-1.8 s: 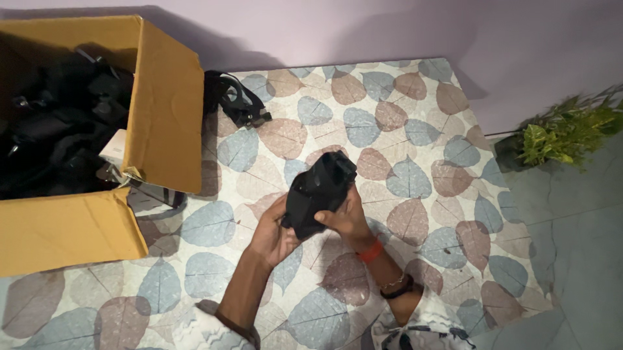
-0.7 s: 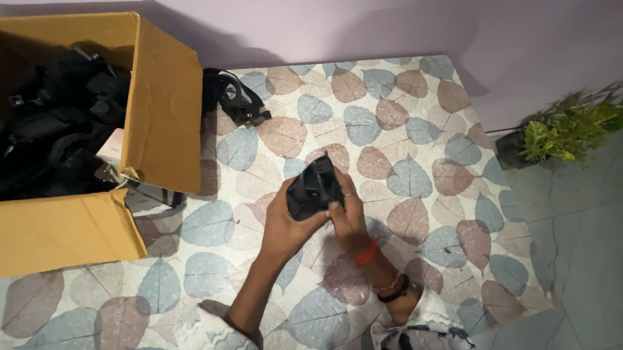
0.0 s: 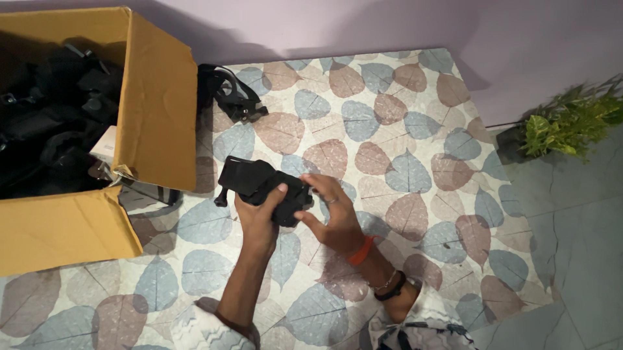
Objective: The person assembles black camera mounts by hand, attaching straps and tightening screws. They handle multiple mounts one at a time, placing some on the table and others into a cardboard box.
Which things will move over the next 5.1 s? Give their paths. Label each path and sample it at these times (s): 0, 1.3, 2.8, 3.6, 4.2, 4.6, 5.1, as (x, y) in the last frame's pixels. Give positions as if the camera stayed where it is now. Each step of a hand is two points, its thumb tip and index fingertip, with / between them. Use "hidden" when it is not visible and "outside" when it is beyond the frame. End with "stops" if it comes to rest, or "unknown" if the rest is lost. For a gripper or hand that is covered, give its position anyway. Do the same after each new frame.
black camera mount with strap: (265, 190) (278, 188) (285, 186) (266, 183) (268, 186) (269, 185) (267, 177)
left hand: (283, 188)/(268, 173) (284, 186)/(275, 173) (289, 193)/(281, 170) (275, 187)/(268, 171) (281, 191)/(273, 174) (282, 190)/(257, 153) (284, 191)/(266, 154)
right hand: (295, 215)/(305, 175) (283, 231)/(292, 183) (295, 207)/(310, 164) (315, 198)/(316, 181) (316, 196)/(316, 187) (316, 200)/(321, 193) (308, 206)/(307, 201)

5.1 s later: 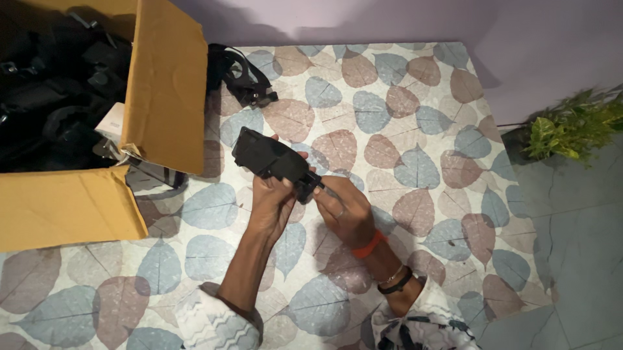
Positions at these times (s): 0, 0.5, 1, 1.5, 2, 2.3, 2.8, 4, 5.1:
black camera mount with strap: (275, 162) (269, 171) (277, 175) (270, 174) stops
left hand: (293, 178)/(275, 139) (294, 176)/(287, 166) (309, 185)/(298, 160) (298, 182)/(285, 158) (300, 181)/(291, 159) (298, 179)/(288, 157) (301, 180)/(294, 158) (296, 178)/(288, 156) (296, 177)/(288, 155)
right hand: (316, 195)/(316, 189) (311, 196)/(318, 184) (327, 181)/(326, 187) (319, 189)/(321, 178) (322, 180)/(319, 181) (321, 186)/(320, 181) (326, 177)/(322, 182) (318, 186)/(320, 178) (318, 187)/(318, 178)

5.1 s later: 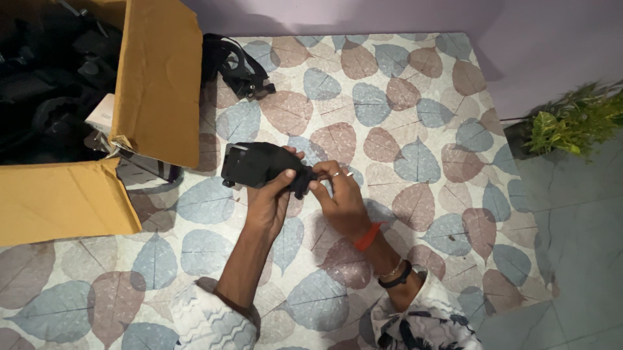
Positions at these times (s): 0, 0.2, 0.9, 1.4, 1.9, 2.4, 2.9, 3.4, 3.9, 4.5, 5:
black camera mount with strap: (266, 166) (269, 167) (274, 167) (286, 167) (289, 163) (286, 165) (289, 166) (287, 168) (298, 174) (305, 193) (279, 163)
left hand: (293, 172)/(285, 150) (297, 176)/(287, 152) (298, 175)/(270, 133) (295, 184)/(291, 151) (264, 180)/(276, 139) (276, 160)/(264, 134) (290, 167)/(261, 134) (279, 158)/(257, 133) (306, 175)/(280, 142) (305, 193)/(302, 160) (268, 154)/(262, 142)
right hand: (315, 183)/(316, 174) (318, 176)/(314, 181) (322, 180)/(322, 182) (325, 182)/(328, 172) (319, 183)/(322, 175) (329, 176)/(330, 163) (339, 168)/(335, 184) (326, 176)/(323, 157) (329, 176)/(324, 181) (326, 191)/(328, 195) (322, 181)/(328, 172)

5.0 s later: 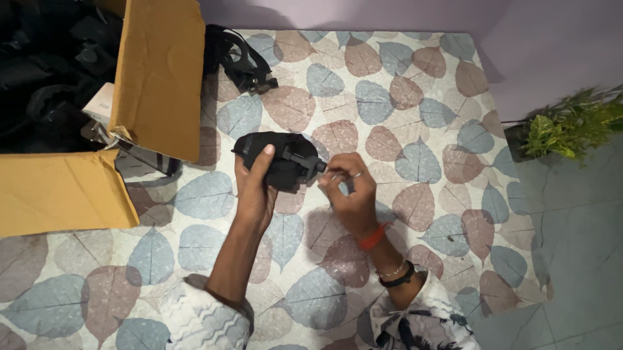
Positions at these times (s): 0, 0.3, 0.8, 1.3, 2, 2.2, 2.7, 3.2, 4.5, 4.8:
black camera mount with strap: (279, 159) (284, 160) (288, 159) (292, 160) stops
left hand: (269, 149)/(263, 137) (283, 151)/(265, 135) (281, 164)/(259, 122) (291, 165)/(268, 125) (293, 164)/(273, 132) (289, 163)/(269, 128) (295, 168)/(275, 132) (291, 162)/(271, 135) (290, 161)/(270, 135) (298, 164)/(274, 134)
right hand: (323, 178)/(329, 169) (326, 175)/(332, 165) (332, 180)/(337, 169) (341, 172)/(336, 175) (341, 167)/(337, 189) (340, 167)/(333, 179) (341, 166)/(336, 190) (337, 167)/(331, 176) (335, 172)/(333, 176) (341, 165)/(332, 184)

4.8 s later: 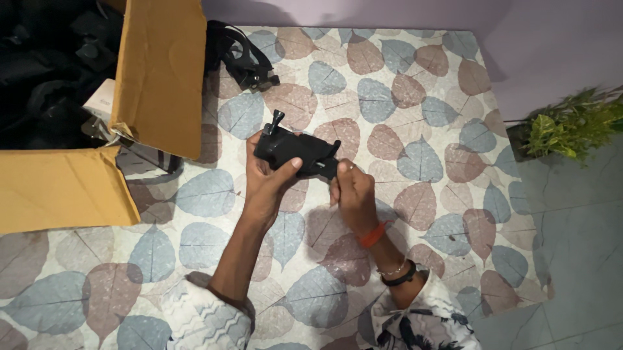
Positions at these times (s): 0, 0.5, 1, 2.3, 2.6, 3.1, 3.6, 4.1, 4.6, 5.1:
left hand: (299, 162)/(275, 131) (294, 156)/(272, 131) (294, 157)/(272, 129) (280, 159)/(264, 127) (284, 163)/(273, 131) (281, 152)/(275, 135) (288, 168)/(272, 124) (291, 173)/(277, 127) (295, 167)/(280, 130) (293, 163)/(280, 130)
right hand: (342, 162)/(333, 182) (337, 169)/(334, 174) (336, 170)/(333, 181) (327, 175)/(324, 190) (334, 164)/(325, 184) (326, 175)/(330, 169) (331, 171)/(331, 182) (337, 166)/(326, 179) stops

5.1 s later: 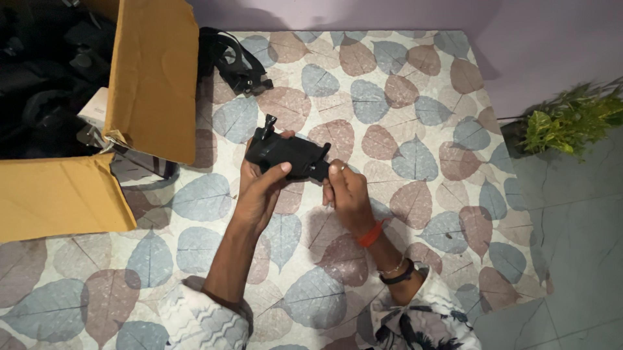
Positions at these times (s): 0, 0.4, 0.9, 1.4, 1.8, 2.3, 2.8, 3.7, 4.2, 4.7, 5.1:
right hand: (332, 165)/(326, 183) (325, 171)/(325, 167) (330, 171)/(326, 174) (330, 170)/(324, 179) (333, 169)/(328, 172) (339, 160)/(328, 178) (340, 162)/(327, 174) (330, 169)/(327, 181) stops

